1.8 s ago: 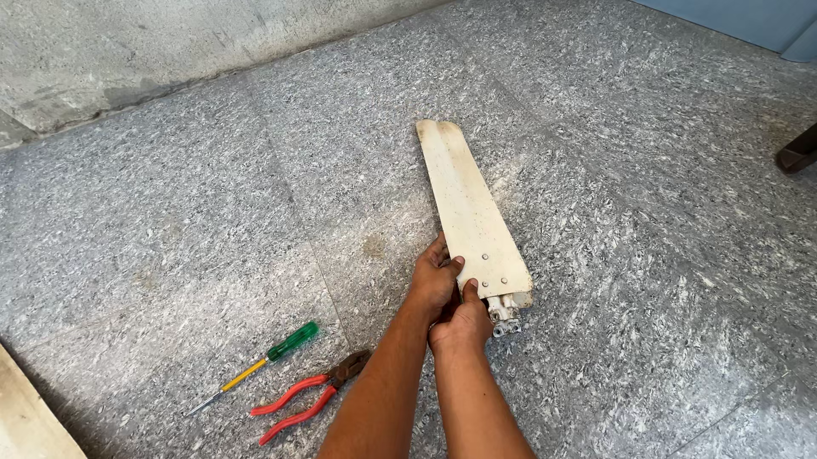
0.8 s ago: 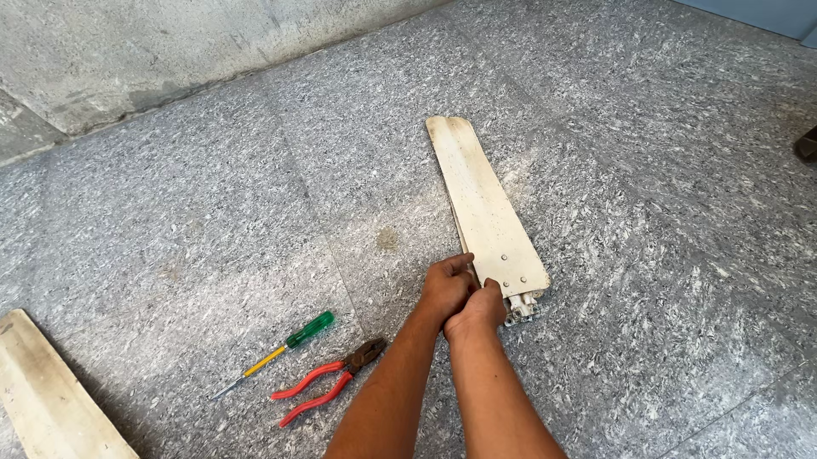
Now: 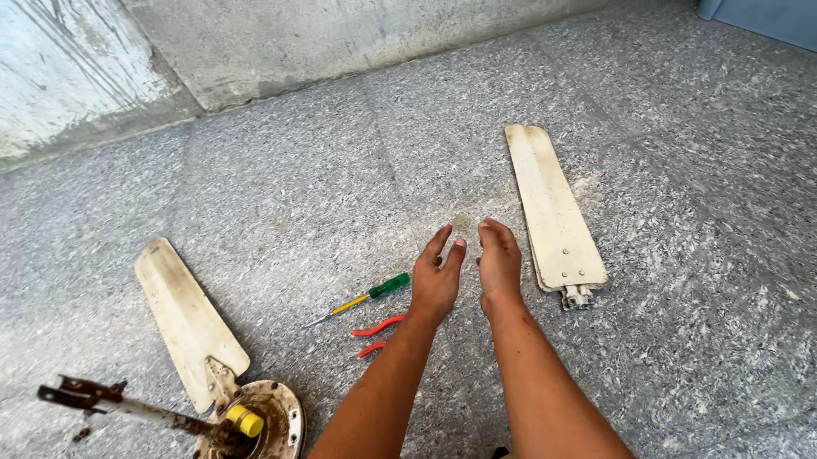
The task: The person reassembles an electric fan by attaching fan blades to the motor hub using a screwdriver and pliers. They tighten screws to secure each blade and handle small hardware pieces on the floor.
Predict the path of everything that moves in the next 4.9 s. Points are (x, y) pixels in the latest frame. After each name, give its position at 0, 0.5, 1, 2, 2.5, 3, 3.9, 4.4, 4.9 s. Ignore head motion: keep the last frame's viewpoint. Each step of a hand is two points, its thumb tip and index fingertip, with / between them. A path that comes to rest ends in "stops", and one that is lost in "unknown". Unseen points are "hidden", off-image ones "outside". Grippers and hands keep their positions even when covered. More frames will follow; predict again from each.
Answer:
fan motor with downrod and one blade: (249, 423) (249, 423) (249, 423) (267, 418) (283, 411) (291, 405) (290, 402) (303, 386) (310, 387)
left hand: (462, 242)/(450, 227) (389, 285)/(367, 259) (294, 338)/(262, 310) (218, 422)/(202, 424) (245, 403)/(203, 422) (255, 407)/(224, 399) (255, 420)/(200, 425) (263, 425)/(230, 392) (270, 422)/(240, 374)
right hand: (484, 228)/(483, 221) (388, 257)/(402, 231) (299, 320)/(307, 279) (240, 418)/(243, 367) (238, 422)/(246, 380) (258, 421)/(284, 368) (260, 441)/(301, 383) (274, 454)/(316, 383) (276, 455)/(322, 402)

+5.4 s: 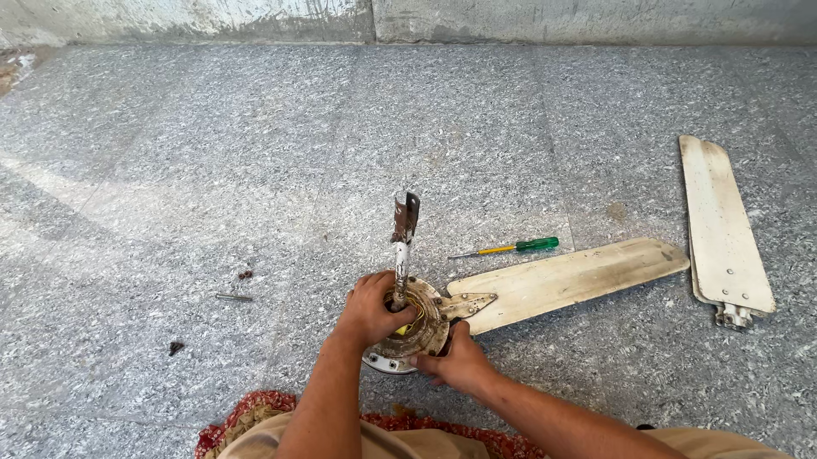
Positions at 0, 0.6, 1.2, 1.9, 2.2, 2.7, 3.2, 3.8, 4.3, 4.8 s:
fan motor with downrod and one blade: (408, 320) (399, 324) (402, 325) (391, 319) (390, 319) (387, 315) (382, 315) stops
green-handled screwdriver: (511, 249) (511, 249) (511, 249) (511, 249) (511, 249) (511, 249) (511, 249) (574, 195) (569, 202) (566, 198)
left hand: (411, 314)/(393, 275) (412, 311)/(385, 269) (424, 300)/(392, 304) (448, 357)/(432, 291) (438, 346)/(427, 295) (429, 341)/(422, 292) (448, 298)/(437, 273) (464, 273)/(457, 254) (469, 273)/(462, 267) (465, 272)/(460, 263)
right hand: (412, 356)/(444, 333) (429, 323)/(441, 326) (458, 300)/(474, 275) (468, 364)/(460, 284) (462, 361)/(456, 288) (457, 361)/(452, 287) (460, 300)/(469, 265) (480, 272)/(486, 250) stops

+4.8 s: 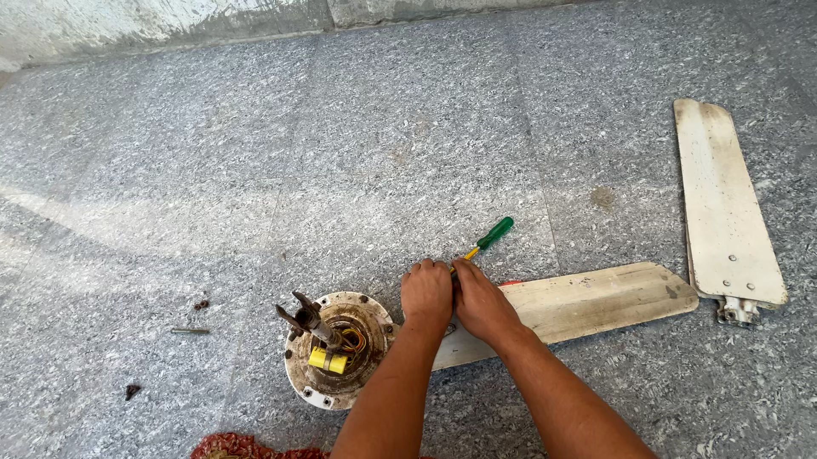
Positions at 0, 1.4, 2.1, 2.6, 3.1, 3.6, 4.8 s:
fan motor with downrod and one blade: (345, 348) (354, 366) (347, 361) stops
green-handled screwdriver: (475, 250) (429, 286) (426, 293) (422, 295) (414, 298) (407, 298) (400, 293)
left hand: (442, 285)/(436, 274) (379, 353)/(378, 336) (386, 318)/(396, 294) (389, 311)/(401, 289) (395, 318)/(398, 284) (405, 308)/(407, 276) (402, 307)/(402, 286)
right hand: (458, 285)/(458, 259) (422, 288)/(427, 272) (419, 301)/(423, 279) (418, 304)/(413, 282) (412, 308)/(405, 291) (410, 314)/(412, 315) (373, 303)/(382, 279)

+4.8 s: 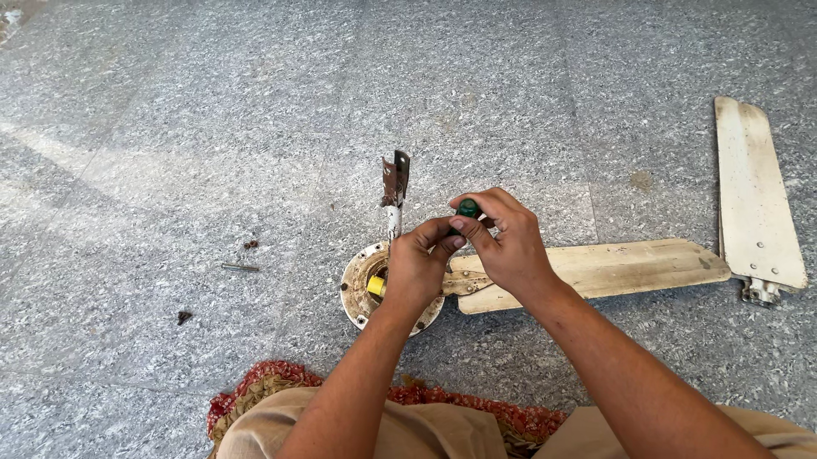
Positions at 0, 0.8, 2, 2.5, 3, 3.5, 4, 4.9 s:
left hand: (460, 241)/(460, 223) (455, 244)/(458, 234) (454, 245)/(454, 232) (448, 251)/(450, 242) (418, 268)/(382, 278) (423, 259)/(395, 241) (427, 262)/(403, 250) (424, 265)/(402, 255)
right hand: (451, 222)/(453, 207) (444, 225)/(452, 216) (441, 221)/(453, 217) (438, 223)/(468, 227) (454, 214)/(458, 214) (461, 213)/(457, 224) (458, 190)/(453, 209) (494, 185)/(492, 212)

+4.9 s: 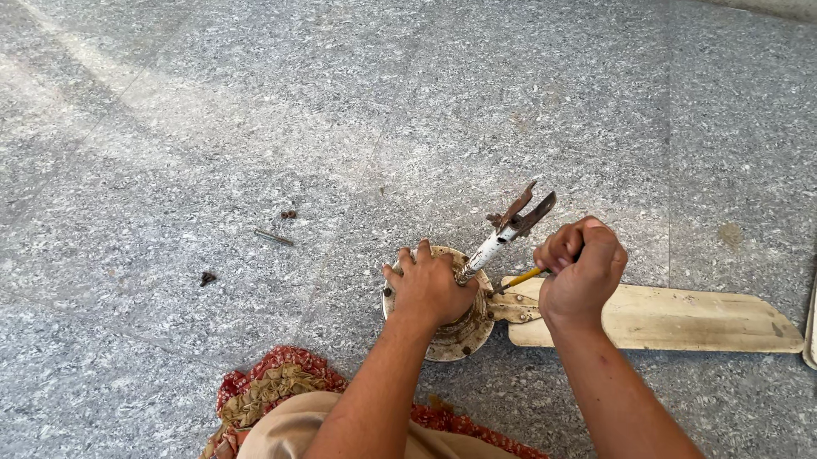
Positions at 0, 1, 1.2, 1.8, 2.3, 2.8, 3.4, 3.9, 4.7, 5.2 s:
fan motor with downrod and one blade: (443, 302) (441, 299) (441, 298) (440, 299) (441, 299) (439, 300) (451, 319) stops
green-handled screwdriver: (546, 266) (525, 269) (513, 270) (520, 266) (527, 265) (535, 260) (539, 276) (532, 298) (537, 284) (534, 282)
left hand: (476, 285)/(449, 265) (476, 286)/(446, 265) (476, 285)/(446, 262) (474, 285)/(445, 270) (475, 286)/(446, 270) (470, 286)/(451, 265) (470, 321)/(413, 269) (520, 315)/(522, 304) (532, 297)/(534, 271) (531, 296)/(530, 267)
right hand: (592, 226)/(580, 256) (563, 224)/(557, 260) (545, 232)/(545, 264) (560, 223)/(555, 259) (573, 220)/(567, 257) (571, 217)/(560, 229) (558, 232)/(548, 240) (545, 277)/(542, 266) (560, 274)/(558, 260) (552, 284)/(553, 246)

